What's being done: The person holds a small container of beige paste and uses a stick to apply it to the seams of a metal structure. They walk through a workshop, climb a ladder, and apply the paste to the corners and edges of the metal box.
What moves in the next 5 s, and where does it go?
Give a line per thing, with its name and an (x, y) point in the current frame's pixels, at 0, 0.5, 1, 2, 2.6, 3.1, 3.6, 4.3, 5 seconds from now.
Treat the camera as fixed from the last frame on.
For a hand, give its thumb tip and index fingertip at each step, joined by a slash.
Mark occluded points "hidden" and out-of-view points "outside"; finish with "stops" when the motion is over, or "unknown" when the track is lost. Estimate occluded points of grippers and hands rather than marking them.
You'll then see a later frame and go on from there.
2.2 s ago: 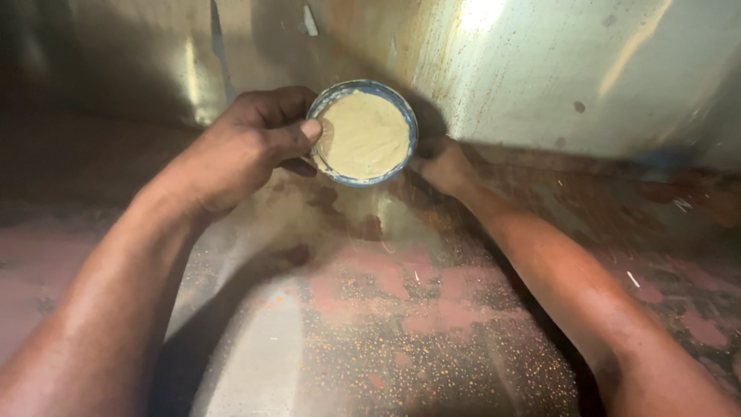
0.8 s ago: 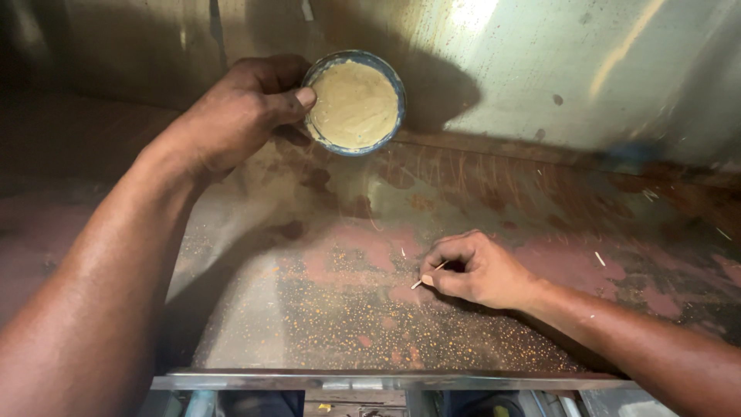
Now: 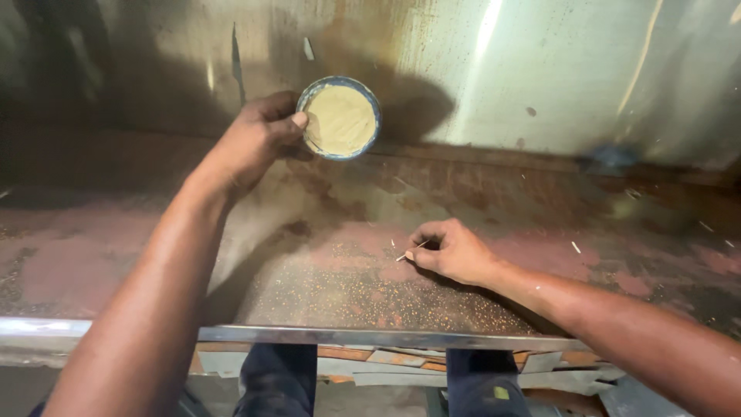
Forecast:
small blue cup of beige paste: (338, 118) (336, 124) (335, 124) (326, 134) (299, 205) outside outside (129, 148) (351, 309)
thin applicator stick: (411, 251) (411, 260) (408, 262) (411, 273) (351, 251) (284, 227) (149, 205) (322, 183) (293, 211)
left hand: (333, 96)/(348, 90) (334, 100)/(349, 97) (334, 97)/(350, 96) (333, 95)/(356, 95) (277, 175)/(321, 154) outside outside/(15, 18) (85, 147)/(132, 130) (305, 314)/(335, 284)
right hand: (402, 253)/(404, 254) (400, 263)/(399, 261) (399, 264)/(399, 262) (384, 261)/(383, 258) (294, 230)/(300, 235) (262, 216)/(261, 214) (120, 199)/(123, 196) (312, 178)/(317, 174) (285, 207)/(287, 209)

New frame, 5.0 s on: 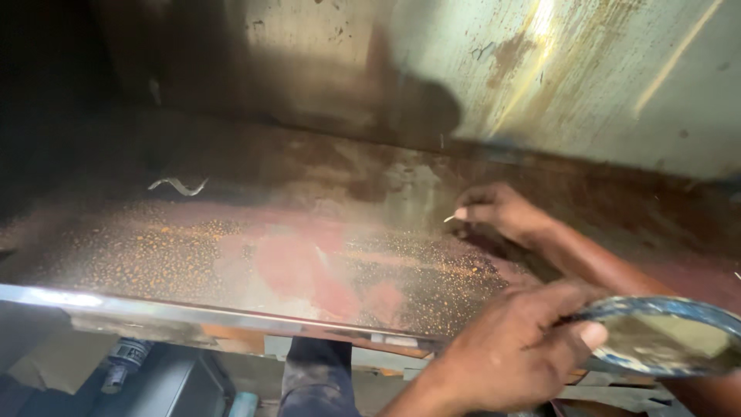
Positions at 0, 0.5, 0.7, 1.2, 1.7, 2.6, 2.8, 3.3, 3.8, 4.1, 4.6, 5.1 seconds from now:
small blue cup of beige paste: (662, 338) (707, 339) (657, 273) (372, 122) (365, 91) (326, 73) (325, 73) (307, 63) (299, 73) (283, 67) (324, 121) (311, 123)
thin applicator stick: (454, 217) (373, 237) (338, 264) (462, 259) (394, 233) (426, 214) (421, 209) (379, 290) (414, 240) (259, 267) (452, 237) (434, 236)
left hand: (603, 337)/(606, 308) (688, 358)/(699, 323) (562, 273)/(603, 232) (334, 123)/(353, 118) (328, 91)/(349, 72) (273, 73)/(299, 49) (268, 78)/(295, 55) (242, 59)/(250, 41) (236, 65)/(243, 60) (253, 61)/(273, 54) (278, 129)/(292, 104) (273, 126)/(270, 115)
right hand: (448, 212)/(444, 214) (358, 231)/(351, 229) (344, 253)/(333, 252) (466, 257)/(458, 257) (387, 230)/(384, 231) (420, 210)/(411, 209) (416, 205)/(405, 202) (388, 287)/(379, 292) (424, 239)/(412, 241) (275, 259)/(268, 264) (459, 233)/(457, 238) (441, 233)/(438, 235)

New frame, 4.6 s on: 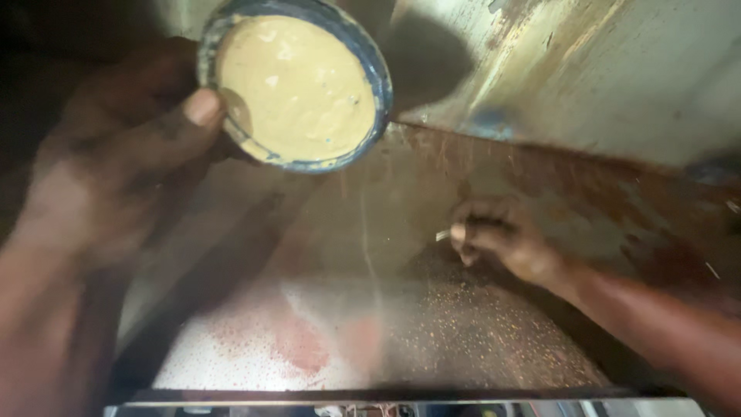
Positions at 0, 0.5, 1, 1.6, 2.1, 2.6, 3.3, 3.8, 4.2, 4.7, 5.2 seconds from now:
small blue cup of beige paste: (295, 85) (270, 86) (329, 138) (333, 134) (333, 133) (310, 121) (268, 54) outside outside outside outside
thin applicator stick: (447, 234) (427, 234) (395, 246) (413, 229) (427, 215) (426, 229) (362, 182) (306, 172) (311, 21) outside hidden
left hand: (216, 94)/(240, 53) (212, 88)/(208, 71) (289, 117)/(302, 115) (293, 122)/(310, 111) (291, 120)/(307, 116) (263, 106)/(294, 101) (223, 36)/(251, 47) outside outside outside outside
right hand: (455, 229)/(453, 235) (437, 230)/(431, 231) (404, 247)/(399, 251) (428, 189)/(424, 189) (437, 217)/(431, 217) (432, 233)/(423, 233) (370, 178)/(372, 183) (303, 173)/(308, 178) (307, 11)/(306, 11) outside outside

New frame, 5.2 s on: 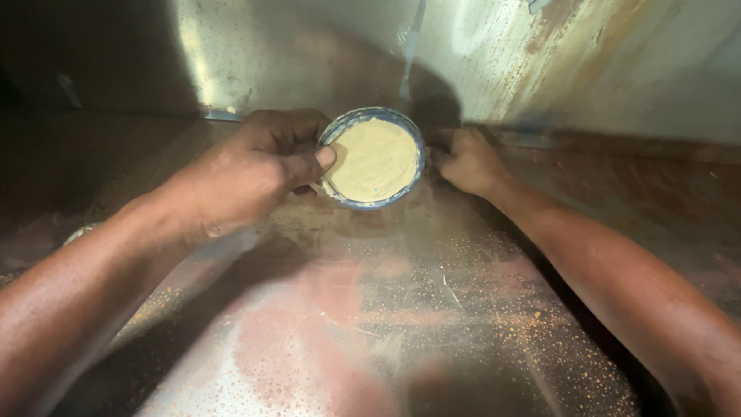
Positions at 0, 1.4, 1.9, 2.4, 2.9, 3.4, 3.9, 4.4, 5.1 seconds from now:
small blue cup of beige paste: (370, 158) outside outside (87, 312) (208, 290) (215, 278) (205, 285) (208, 272) (189, 281)
thin applicator stick: hidden (695, 386) (217, 372) (322, 330) (340, 339) (327, 365) hidden hidden (353, 231)
right hand: (419, 146)/(414, 134) outside/(704, 373) (195, 367)/(212, 354) (335, 323)/(336, 322) (356, 341)/(355, 336) (336, 365)/(337, 361) (334, 222)/(340, 203) (283, 220)/(289, 201) (356, 229)/(361, 224)

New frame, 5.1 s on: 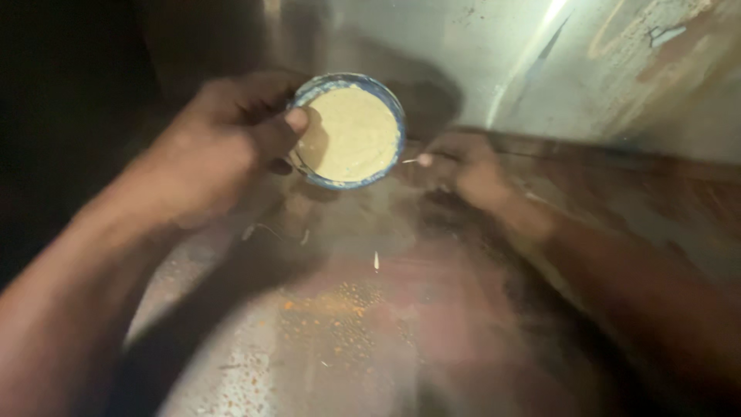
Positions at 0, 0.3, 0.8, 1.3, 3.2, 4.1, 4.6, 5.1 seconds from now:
small blue cup of beige paste: (346, 131) (322, 133) (320, 150) (311, 132) (574, 78) (503, 87) (519, 102) (526, 106)
thin applicator stick: (413, 161) (566, 157) (552, 171) (526, 158) (654, 68) (527, 153) (528, 157) (530, 159)
left hand: (324, 103)/(338, 89) (320, 100)/(307, 72) (404, 99)/(382, 76) (394, 95)/(380, 78) (609, 26)/(578, 43) (550, 48)/(554, 56) (556, 67)/(568, 64) (577, 65)/(598, 56)
right hand: (417, 158)/(419, 157) (572, 157)/(568, 155) (549, 164)/(543, 160) (520, 146)/(516, 139) (656, 84)/(641, 83) (511, 139)/(509, 149) (513, 142)/(510, 152) (507, 142)/(507, 146)

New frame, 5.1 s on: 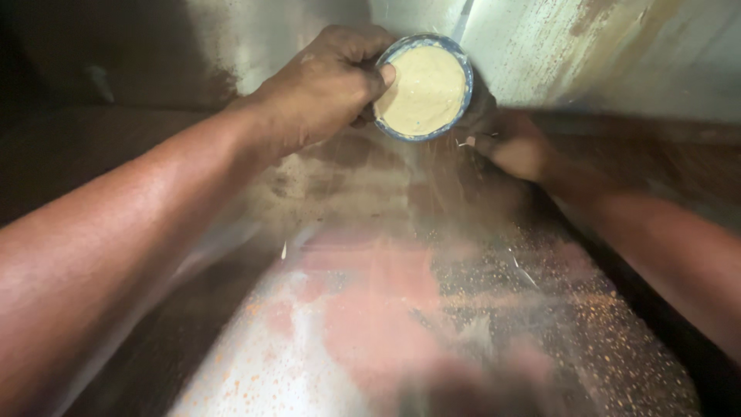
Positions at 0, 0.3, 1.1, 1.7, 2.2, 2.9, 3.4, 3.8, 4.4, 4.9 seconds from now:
small blue cup of beige paste: (421, 88) (428, 91) outside outside hidden hidden hidden hidden outside outside
thin applicator stick: (464, 144) (486, 134) (353, 110) (280, 110) hidden hidden hidden hidden hidden hidden
left hand: (456, 41)/(484, 32) (449, 39)/(474, 25) outside outside unknown
right hand: (440, 129)/(442, 133) (458, 113)/(450, 101) (308, 86)/(327, 85) (181, 25)/(222, 28) unknown

